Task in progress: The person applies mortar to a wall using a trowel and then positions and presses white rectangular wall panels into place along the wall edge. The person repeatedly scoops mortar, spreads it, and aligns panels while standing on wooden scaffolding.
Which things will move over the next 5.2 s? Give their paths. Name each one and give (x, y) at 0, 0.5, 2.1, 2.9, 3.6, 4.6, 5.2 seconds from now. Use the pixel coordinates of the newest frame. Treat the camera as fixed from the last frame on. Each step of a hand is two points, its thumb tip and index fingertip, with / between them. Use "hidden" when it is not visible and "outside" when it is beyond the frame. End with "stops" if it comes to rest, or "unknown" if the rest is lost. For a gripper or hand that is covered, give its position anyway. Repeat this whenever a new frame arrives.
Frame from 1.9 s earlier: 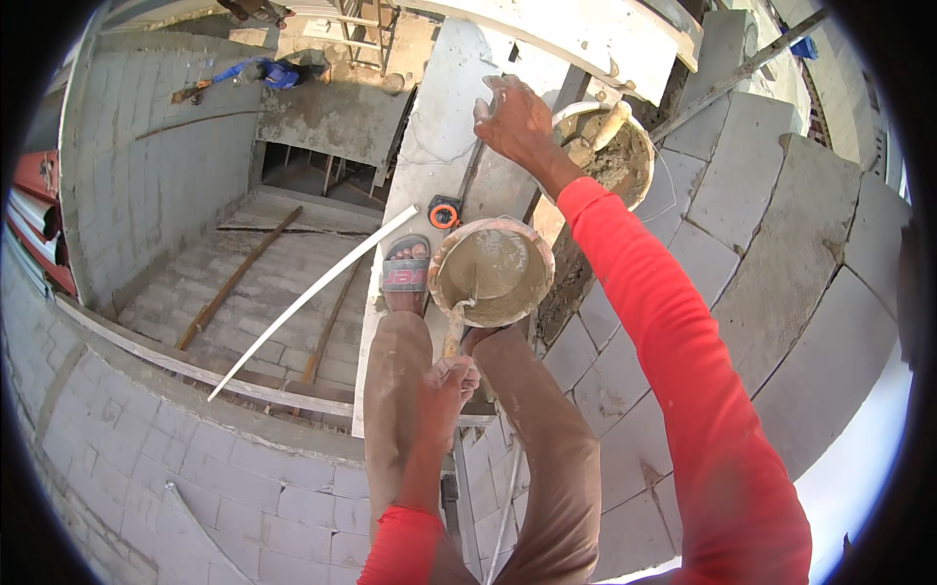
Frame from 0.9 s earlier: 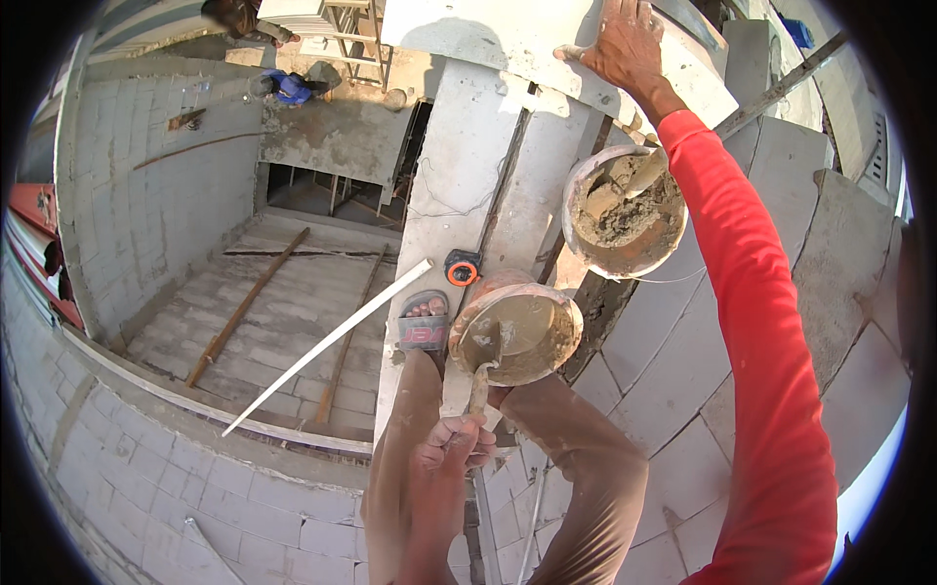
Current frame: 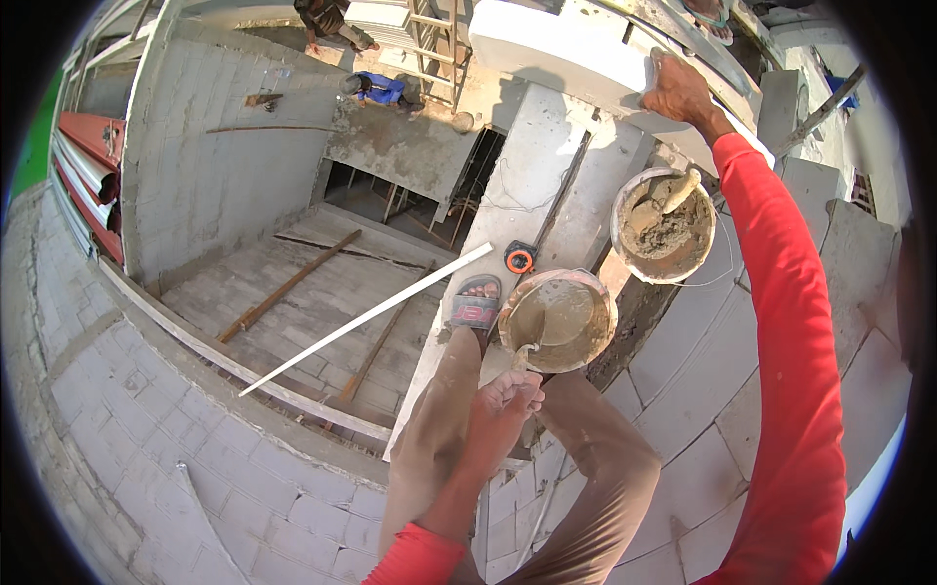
white rectangular wall block: (622, 76) hidden hidden outside outside outside outside
left hand: (532, 381)/(539, 383) (444, 436)/(457, 451) (487, 488)/(480, 465) (230, 516)/(229, 489) (386, 532)/(384, 485) (759, 506)/(767, 460) (782, 496)/(775, 469)
right hand: (649, 94)/(656, 64) (682, 187)/(682, 89) outside outside outside outside outside

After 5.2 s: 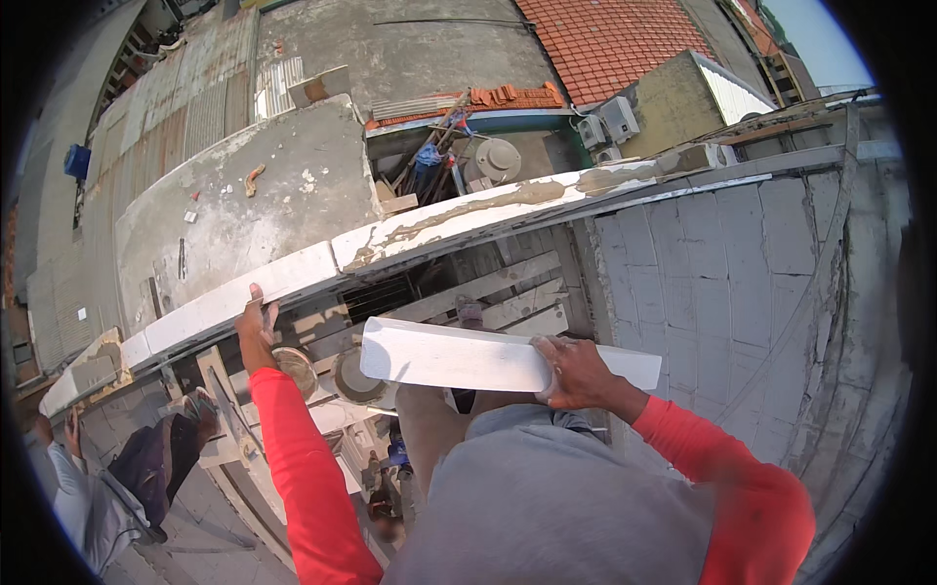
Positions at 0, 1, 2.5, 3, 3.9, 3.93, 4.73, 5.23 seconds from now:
white rectangular wall block: (505, 363) (599, 318) (612, 164) (632, 160) (618, 166) (617, 166) (618, 166) (627, 166)
left hand: (254, 282)/(261, 290) (414, 380)/(369, 289) (545, 203)/(529, 155) (561, 193)/(551, 149) (568, 183)/(532, 154) (566, 179)/(530, 154) (558, 181)/(529, 161) (553, 181)/(531, 159)
right hand: (549, 391)/(540, 344) (618, 351)/(587, 301) (621, 179)/(605, 154) (625, 177)/(615, 153) (657, 250)/(661, 240) (647, 269)/(650, 261) (582, 350)/(584, 350) (560, 332)/(565, 332)

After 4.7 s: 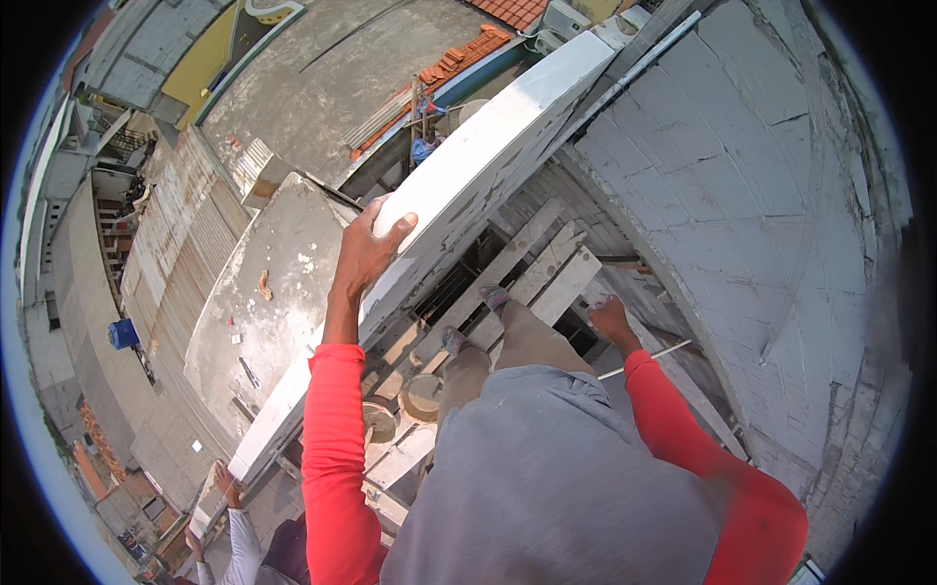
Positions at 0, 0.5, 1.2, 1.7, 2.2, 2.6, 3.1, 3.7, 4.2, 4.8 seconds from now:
white rectangular wall block: (480, 143) (495, 132) (503, 124) (500, 131) (489, 137) (486, 138) (486, 137) (479, 148) (474, 141) (472, 154)
left hand: (413, 217)/(394, 202) (411, 219)/(396, 198) (407, 217)/(394, 197) (404, 216)/(392, 198) (408, 220)/(394, 197) (409, 223)/(392, 202) (408, 223)/(393, 203) (414, 219)/(397, 199) (415, 218)/(402, 198) (433, 299)/(406, 281)
right hand: (590, 310)/(595, 306) (559, 302)/(569, 296) (579, 345)/(583, 347) (572, 360)/(582, 361) (583, 289)/(588, 277) (529, 151)/(475, 114) (528, 144)/(477, 112) (547, 9)/(558, 30) (420, 139)/(451, 153) (489, 180)/(419, 151)

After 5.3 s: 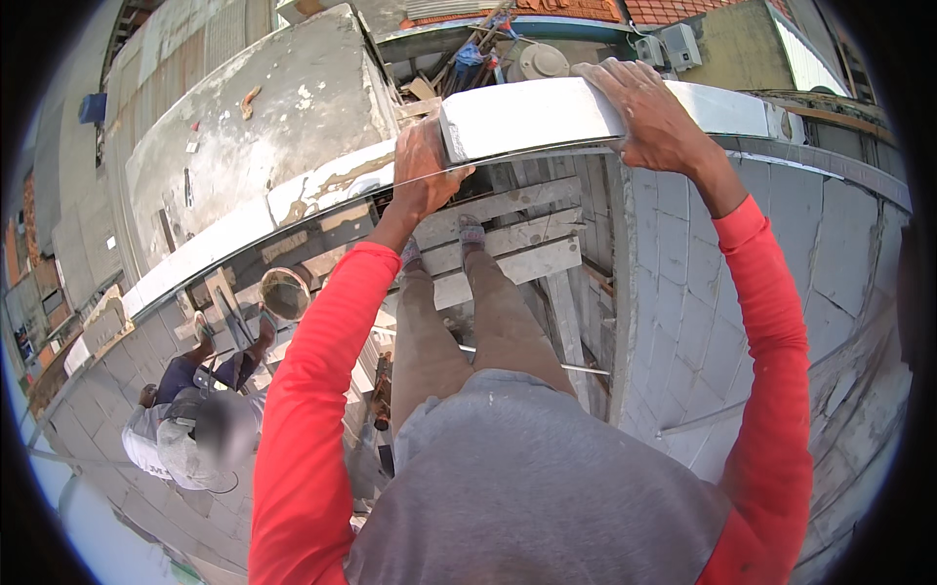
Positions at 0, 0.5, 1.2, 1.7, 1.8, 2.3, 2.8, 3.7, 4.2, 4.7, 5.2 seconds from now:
white rectangular wall block: (612, 111) (612, 114) (612, 115) (593, 115) (596, 115) (615, 107) (628, 108) stops
left hand: (470, 166)/(448, 119) (468, 160)/(451, 122) (463, 163)/(447, 120) (450, 169)/(446, 131) (454, 174)/(446, 133) (445, 177)/(444, 149) (461, 169)/(451, 144) (340, 119)/(341, 104) (384, 70)/(392, 57) (408, 79)/(415, 73) (369, 299)/(368, 311)
right hand: (626, 134)/(587, 65) (625, 133)/(587, 67) (619, 142)/(582, 70) (761, 90)/(751, 111) (759, 89)/(748, 110) (704, 55)/(690, 67) (737, 85)/(721, 89) (741, 212)/(723, 226) (584, 361)/(586, 370) (600, 307)/(597, 316) (639, 122)/(649, 164)

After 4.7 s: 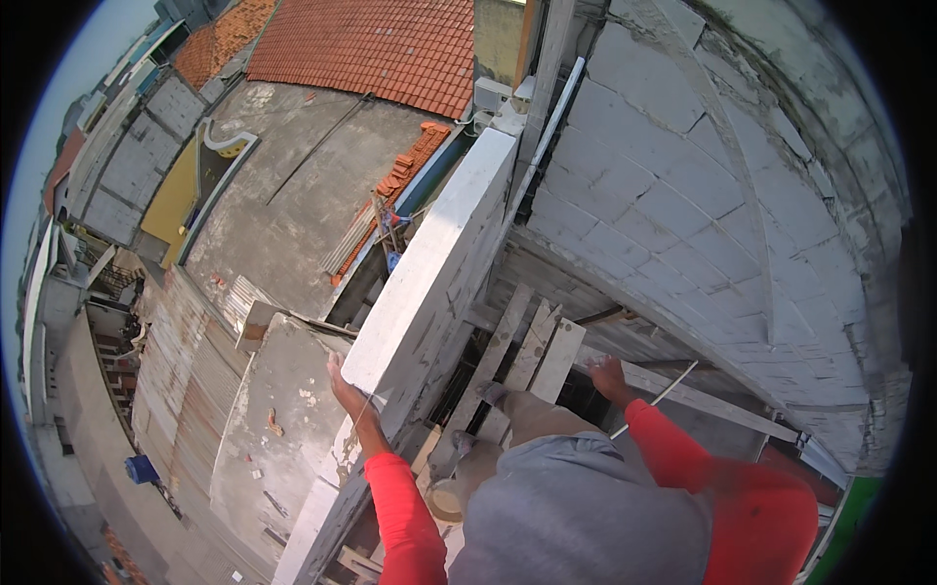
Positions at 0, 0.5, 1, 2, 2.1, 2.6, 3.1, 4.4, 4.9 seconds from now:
left hand: (330, 363)/(335, 351) (438, 494)/(448, 502) (543, 510)/(550, 510) (534, 530)/(531, 526) (540, 534)/(539, 527) (555, 517)/(553, 515) (510, 529)/(508, 526) (542, 511)/(539, 510) (544, 488)/(546, 485)
right hand: (588, 358)/(597, 364) (397, 301)/(430, 306) (349, 317)/(363, 300) (340, 291)/(342, 269) (342, 288)/(349, 267) (356, 255)/(350, 239) (359, 268)/(354, 256) (313, 417)/(327, 409) (480, 446)/(477, 436)

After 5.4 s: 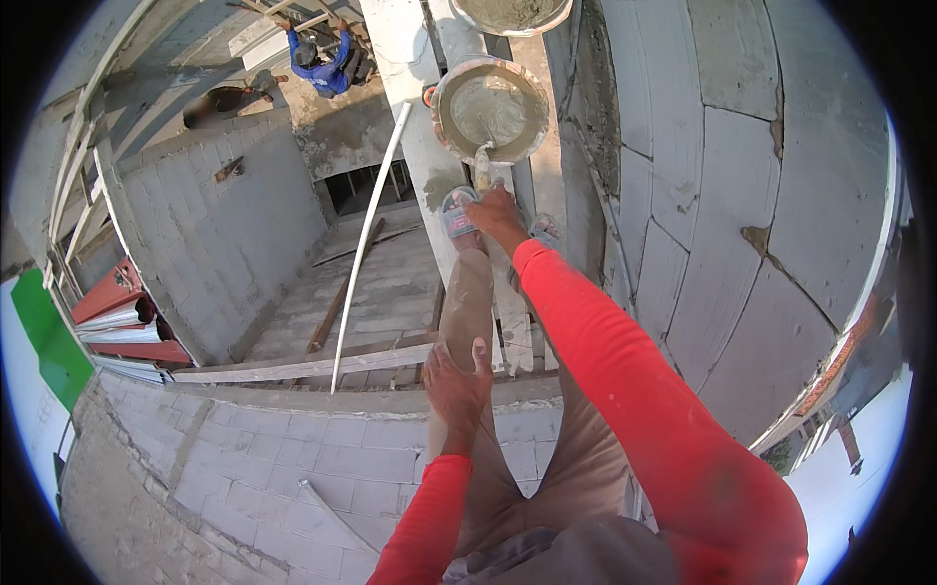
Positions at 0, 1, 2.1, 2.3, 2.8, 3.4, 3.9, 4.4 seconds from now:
mortar trowel with wooden handle: (483, 152) (527, 151) hidden hidden hidden (532, 140) (508, 147) (843, 83)
left hand: (478, 346)/(440, 341) (452, 328)/(431, 333) (408, 457)/(402, 450) (409, 444)/(406, 438) (417, 354)/(411, 350) (461, 345)/(426, 345) (454, 344)/(426, 347) (432, 343)/(422, 340)
right hand: (465, 201)/(502, 182) (549, 201)/(553, 207) unknown

